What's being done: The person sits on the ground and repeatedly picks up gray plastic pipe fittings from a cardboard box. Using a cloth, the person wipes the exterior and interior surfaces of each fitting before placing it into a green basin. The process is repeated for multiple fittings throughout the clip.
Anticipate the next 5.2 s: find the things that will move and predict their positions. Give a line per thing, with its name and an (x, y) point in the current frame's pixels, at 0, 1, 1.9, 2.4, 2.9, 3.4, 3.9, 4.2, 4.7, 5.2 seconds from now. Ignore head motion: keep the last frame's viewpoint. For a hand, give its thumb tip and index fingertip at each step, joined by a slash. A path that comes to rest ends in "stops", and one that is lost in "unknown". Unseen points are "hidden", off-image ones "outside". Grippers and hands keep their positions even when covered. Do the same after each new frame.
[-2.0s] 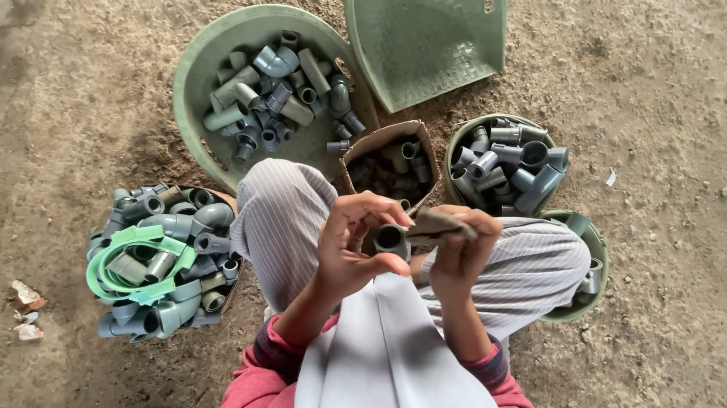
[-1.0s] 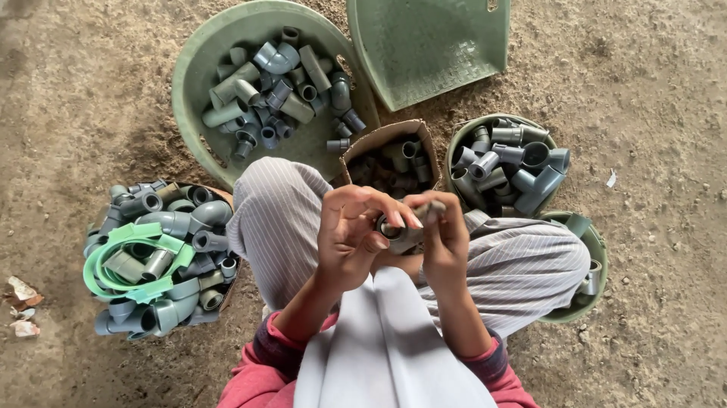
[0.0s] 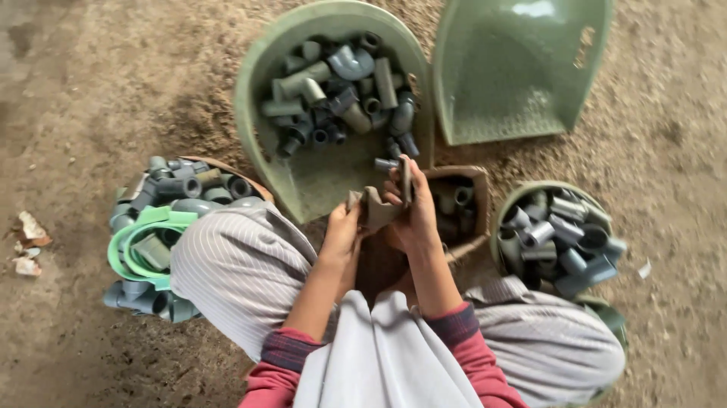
gray-brown wiping cloth: (381, 206) (426, 231) (486, 337) (506, 349) (517, 336) (523, 331) (517, 324) (500, 317) (507, 315) (518, 319)
blue-gray threaded pipe socket: hidden (428, 191) (470, 274) (489, 326) (496, 318) (477, 296) (483, 317) (468, 282) (495, 329) (485, 312)
left hand: (361, 198)/(365, 196) (418, 234)/(407, 164) (452, 243)/(482, 231) (466, 293)/(526, 288) (484, 317)/(512, 262) (458, 271)/(476, 263) (459, 294)/(495, 289) (441, 272)/(473, 247) (494, 323)/(517, 290) (464, 307)/(513, 244)
right hand: (411, 161)/(398, 156) (444, 207)/(444, 195) (510, 375)/(477, 351) (520, 360)/(505, 333) (516, 346)/(521, 322) (551, 361)/(543, 335) (527, 335)/(519, 312) (491, 350)/(471, 336) (506, 347)/(499, 330) (523, 331)/(519, 302)

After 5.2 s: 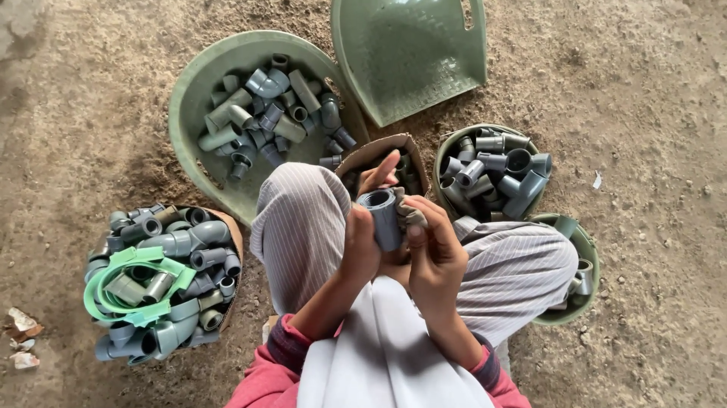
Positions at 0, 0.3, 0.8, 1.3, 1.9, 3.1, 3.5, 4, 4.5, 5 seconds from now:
gray-brown wiping cloth: (410, 215) (380, 216) (393, 211) (409, 208) (391, 253) (366, 194) (373, 160) (410, 154) (387, 199) (406, 219)
blue-gray threaded pipe socket: (382, 219) (364, 206) (377, 212) (381, 207) (375, 225) hidden hidden hidden (404, 187) (404, 187)
gray stepped pipe adapter: (329, 162) (329, 162) (329, 162) (329, 162) (329, 162) (329, 162) (336, 167) (330, 140) (359, 186) (381, 205)
left hand: (353, 214)/(391, 159) (350, 198)/(356, 164) (347, 198)/(390, 180) (355, 196)/(380, 152) (350, 212)/(409, 151) (308, 166)/(308, 166) (333, 182)/(326, 161) (334, 148)/(317, 144) (354, 176)/(368, 169) (382, 198)/(388, 167)
right hand: (416, 222)/(408, 202) (393, 232)/(376, 221) (399, 226)/(391, 213) (411, 218)/(412, 195) (405, 234)/(401, 219) (392, 162)/(376, 170) (386, 137)/(377, 146) (450, 129)/(430, 122) (383, 224)/(379, 204) (408, 218)/(400, 202)

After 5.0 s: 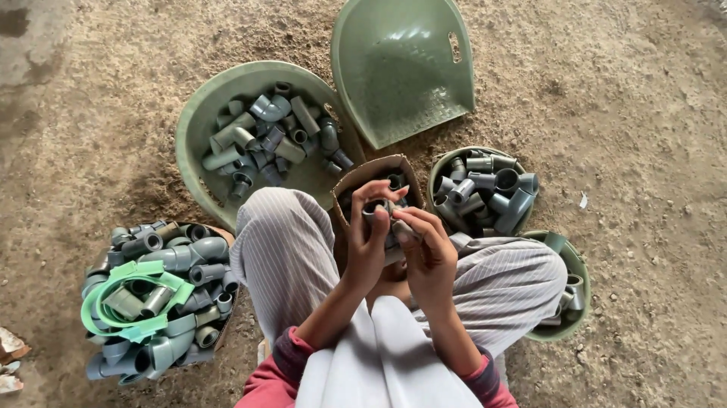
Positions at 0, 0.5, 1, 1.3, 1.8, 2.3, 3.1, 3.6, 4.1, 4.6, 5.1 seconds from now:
gray-brown wiping cloth: (402, 230) (387, 237) (392, 223) (378, 222) (404, 211) (386, 226) (394, 221) (397, 220) (418, 283) (399, 218) (391, 226)
gray stepped pipe adapter: (378, 218) (383, 219) (372, 234) (361, 218) (382, 228) (380, 245) (380, 243) (370, 241) (391, 263) (365, 224) (369, 225)
left hand: (379, 210)/(384, 183) (367, 203)/(390, 179) (352, 221)/(363, 172) (355, 203)/(367, 188) (353, 198)/(385, 183) (347, 229)/(391, 199) (350, 221)/(375, 188) (350, 242)/(387, 188) (385, 254)/(428, 213) (337, 200)/(358, 196) (330, 202)/(369, 201)
right hand: (403, 229)/(396, 214) (388, 239)/(379, 231) (390, 224)/(394, 211) (383, 233)/(376, 224) (410, 225)/(412, 213) (401, 239)/(385, 239) (399, 232)/(398, 219) (391, 239)/(387, 230) (394, 234)/(382, 231) (392, 243)/(381, 225) (399, 236)/(398, 224)

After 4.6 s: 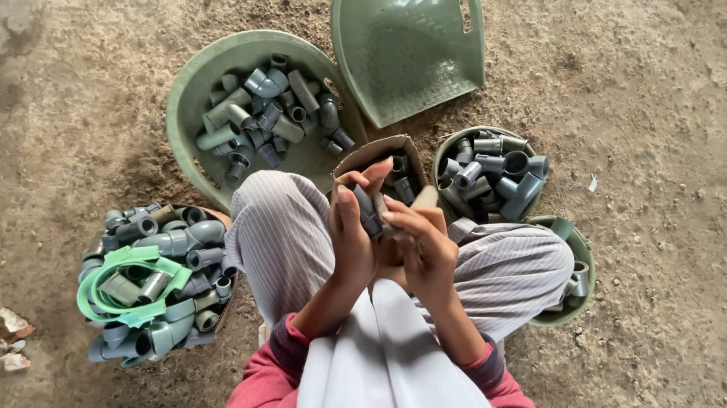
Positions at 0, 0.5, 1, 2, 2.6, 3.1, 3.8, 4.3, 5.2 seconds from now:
gray-brown wiping cloth: (403, 207) (395, 214) (403, 216) (398, 239) (397, 252) (398, 221) (345, 152) (343, 135) (432, 185)
gray stepped pipe adapter: (367, 212) (371, 214) (375, 206) (391, 209) (380, 221) (382, 203) hidden hidden hidden
large gray-green pipe elbow: (328, 113) (328, 113) (328, 113) (328, 113) (328, 113) (328, 113) (328, 113) (329, 122) (340, 175)
left hand: (337, 189)/(360, 183) (329, 191)/(371, 189) (380, 191)/(377, 179) (375, 196)/(402, 169) (374, 188)/(392, 183) (364, 185)/(365, 181) (305, 158)/(321, 159) (332, 142)/(325, 134) (315, 177)/(314, 140)
right hand: (396, 235)/(384, 215) (402, 225)/(402, 212) (409, 226)/(409, 214) (427, 209)/(418, 193) (397, 219)/(392, 211) (414, 211)/(405, 208) (376, 108)/(359, 115) (334, 132)/(336, 122) (460, 174)/(465, 144)

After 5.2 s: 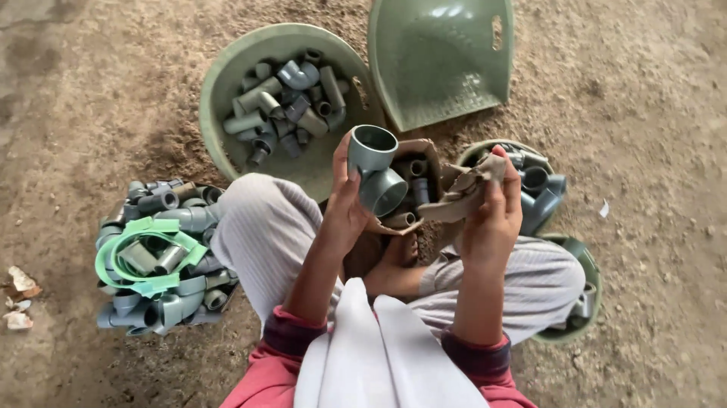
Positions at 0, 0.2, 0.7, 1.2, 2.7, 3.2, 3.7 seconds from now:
gray-brown wiping cloth: (463, 190) (459, 205) (469, 201) (449, 223) (425, 207) (421, 205) (428, 214)
large gray-green pipe elbow: (376, 170) (403, 189) (413, 201) (417, 206) (397, 197) (400, 204) (391, 184)
left hand: (352, 169)/(351, 135) (378, 186)/(385, 146) (387, 188)/(395, 161) (390, 184)/(414, 168) (368, 177)/(414, 169) (366, 183)/(410, 172) (357, 176)/(398, 162)
right hand: (493, 182)/(501, 154) (463, 219)/(490, 197) (460, 218)/(449, 217) (452, 219)/(454, 212) (440, 221)/(417, 225) (419, 203)/(405, 197) (434, 216)/(435, 195)

